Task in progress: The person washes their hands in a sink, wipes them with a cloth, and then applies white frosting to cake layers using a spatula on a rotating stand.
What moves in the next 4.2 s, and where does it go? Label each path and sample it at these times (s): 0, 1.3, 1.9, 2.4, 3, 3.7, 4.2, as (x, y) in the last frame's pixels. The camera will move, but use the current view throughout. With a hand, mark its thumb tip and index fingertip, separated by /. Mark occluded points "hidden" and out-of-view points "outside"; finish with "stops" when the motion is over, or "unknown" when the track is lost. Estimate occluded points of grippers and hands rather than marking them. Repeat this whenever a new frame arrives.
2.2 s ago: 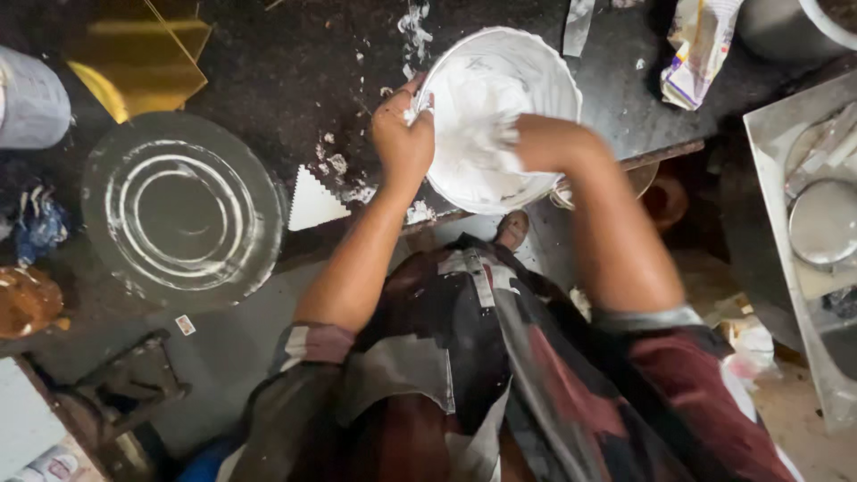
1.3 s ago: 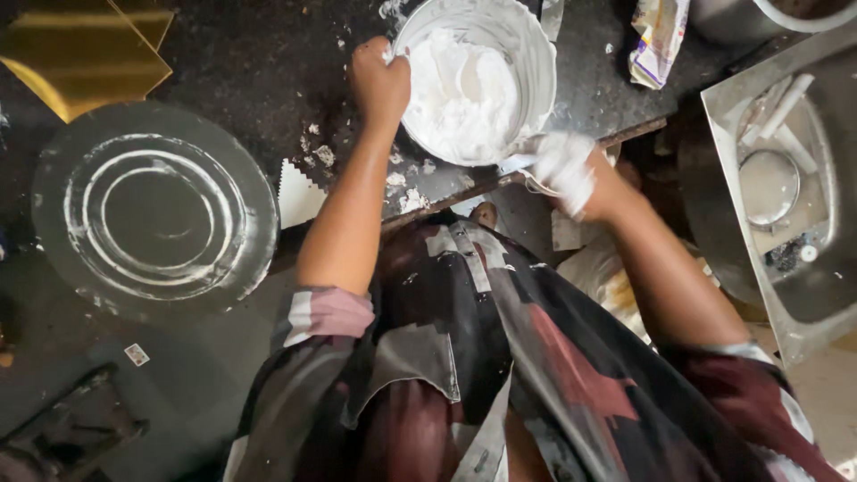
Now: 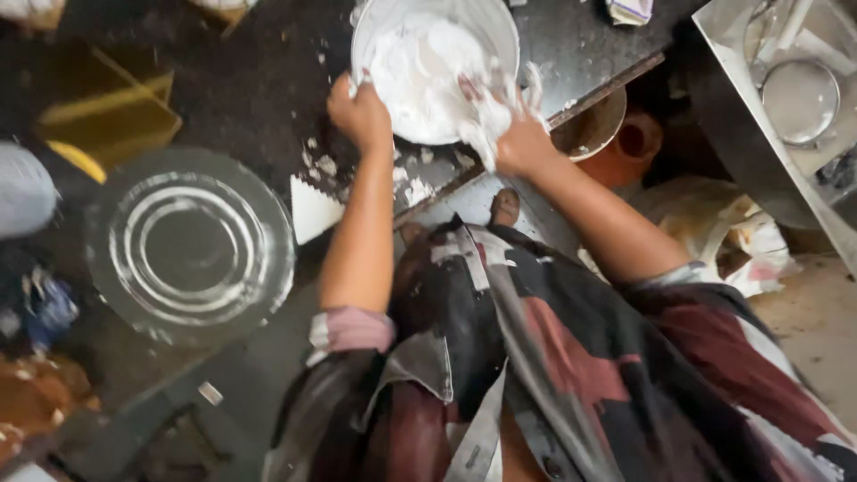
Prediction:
metal pot of white frosting: (435, 64) (473, 95) stops
left hand: (362, 70)/(356, 68) outside (796, 11)/(782, 27) (744, 35)/(731, 49) (728, 59)/(716, 71) (747, 35)/(723, 45) (754, 99)/(775, 84)
right hand: (473, 136)/(469, 85) (826, 190)/(823, 183) (788, 37)/(784, 22) (749, 59)/(737, 54) (730, 55)/(737, 36) (727, 62)/(726, 44) (764, 49)/(752, 49)

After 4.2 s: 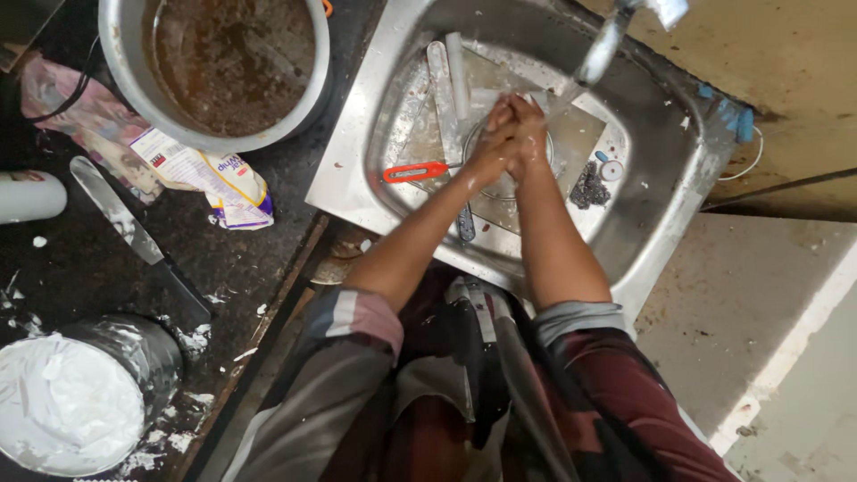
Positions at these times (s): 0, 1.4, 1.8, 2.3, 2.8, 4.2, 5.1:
tap handle: (667, 12) (667, 12) (667, 12) outside outside outside hidden
left hand: (529, 140)/(538, 119) (564, 126)/(533, 112) (516, 77)/(529, 76) (471, 86)/(466, 99) (481, 111)/(500, 106) outside/(399, 465) outside
right hand: (510, 96)/(505, 97) (520, 28)/(516, 24) (485, 110)/(480, 99) outside (477, 144)/(479, 103) (488, 379)/(485, 384) (283, 402)/(281, 390)

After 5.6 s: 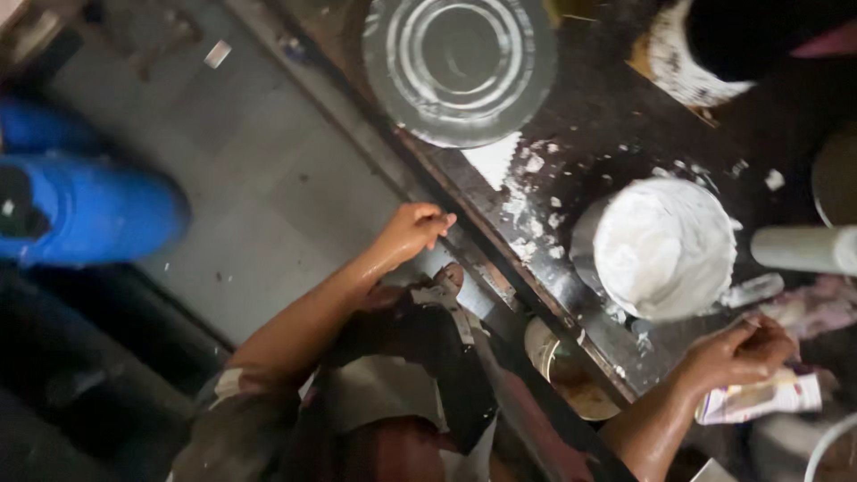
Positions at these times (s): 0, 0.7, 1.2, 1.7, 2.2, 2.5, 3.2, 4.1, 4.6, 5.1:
dark blue patterned cloth: hidden outside outside (277, 7) (356, 162) (405, 114) (428, 82) (484, 118) (461, 108) (449, 109)
left hand: (452, 219)/(442, 235) (232, 157)/(242, 170) outside outside outside/(267, 44) outside (318, 43)/(333, 35) (424, 85)/(441, 104) (403, 45)/(419, 91) (407, 116)/(436, 118)
right hand: (736, 326)/(758, 320) (316, 44)/(312, 13) outside outside outside outside/(457, 0) (300, 18)/outside (476, 97)/(498, 43) (359, 102)/(414, 98) (337, 137)/(360, 122)

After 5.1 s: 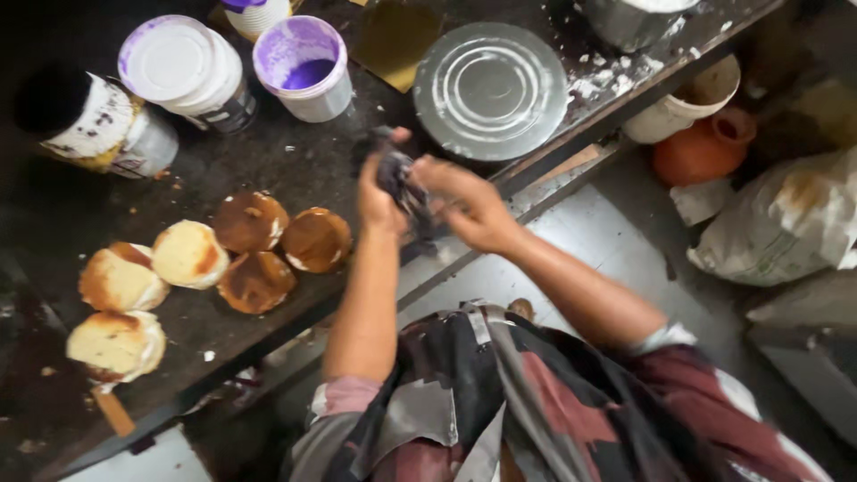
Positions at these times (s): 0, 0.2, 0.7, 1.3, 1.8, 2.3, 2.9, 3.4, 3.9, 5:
dark blue patterned cloth: (399, 185) (419, 209) (438, 205) (484, 98) (407, 163) (377, 45) (378, 87) (429, 132) (517, 120) hidden
black-handled icing spatula: hidden hidden hidden outside outside outside hidden hidden outside (490, 166)
left hand: (417, 168)/(421, 146) (495, 238)/(467, 200) (440, 104)/(446, 84) outside outside (434, 45)/(396, 0) (414, 118)/(413, 93) (436, 100)/(440, 89) (525, 90)/(526, 54) unknown
right hand: (427, 234)/(417, 208) (445, 205)/(441, 193) (465, 214)/(430, 185) (459, 136)/(445, 113) (438, 128)/(418, 115) (398, 39)/(383, 19) (423, 116)/(426, 117) (663, 71)/(650, 66) (676, 31)/(684, 21) (539, 190)/(515, 181)

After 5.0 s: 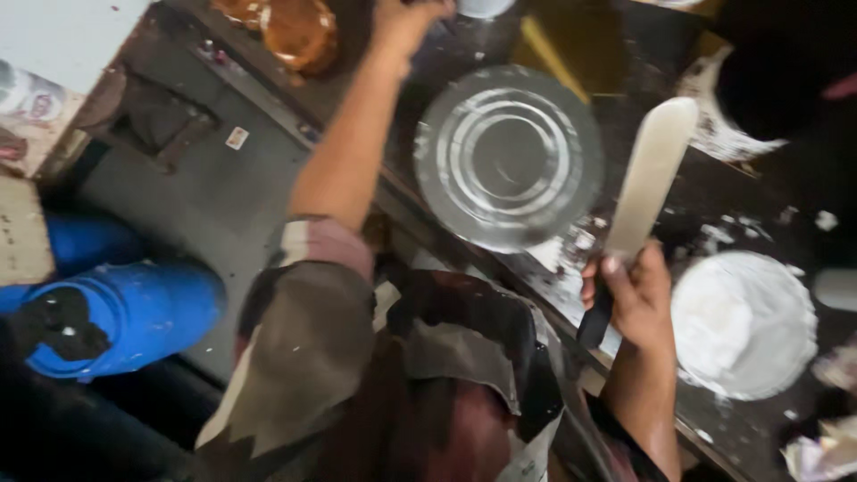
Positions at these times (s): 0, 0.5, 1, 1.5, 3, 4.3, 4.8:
round grey cake turntable: (508, 158) (508, 158) (508, 158) (508, 158) (508, 158) (508, 158) (527, 181)
black-handled icing spatula: (635, 214) (459, 130) (331, 135) outside (481, 223) (716, 406) (635, 265)
pale round sponge cake layer: hidden hidden hidden outside (537, 127) (543, 186) (543, 186)
right hand: (593, 278)/(597, 250) (468, 201)/(482, 174) (370, 172)/(371, 175) (196, 33)/(200, 44) (495, 230)/(499, 233) (674, 400)/(671, 363) (604, 308)/(614, 272)

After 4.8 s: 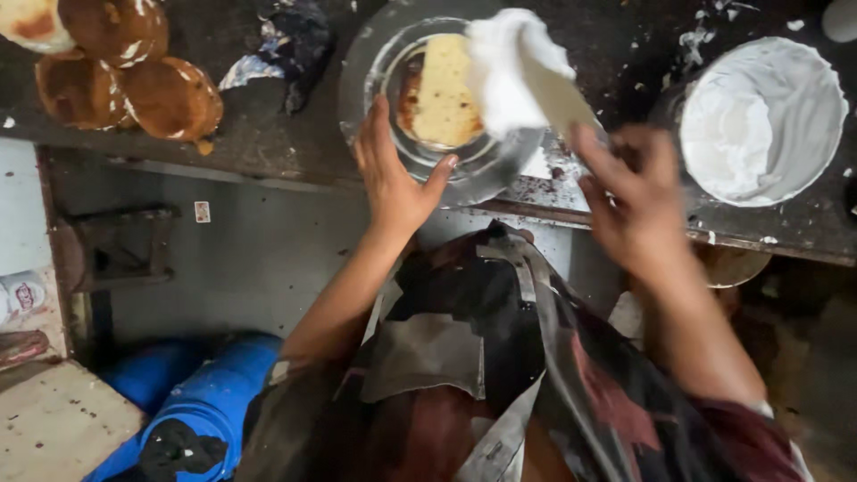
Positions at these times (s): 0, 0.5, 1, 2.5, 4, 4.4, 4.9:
round grey cake turntable: (445, 99) (452, 95) (395, 88) (443, 99) (436, 103) (443, 102) (450, 97)
black-handled icing spatula: (578, 123) (632, 136) (761, 196) (586, 120) (581, 124) (560, 145) (561, 147)
left hand: (452, 154)/(383, 105) (449, 147)/(390, 98) (626, 163)/(625, 153) (463, 147)/(402, 109) (429, 153)/(336, 97) (352, 125)/(285, 106) (432, 135)/(369, 50)
right hand: (593, 180)/(581, 137) (676, 203)/(670, 165) (774, 201)/(752, 186) (576, 154)/(558, 134) (582, 160)/(563, 134) (578, 169)/(568, 141) (573, 170)/(566, 143)

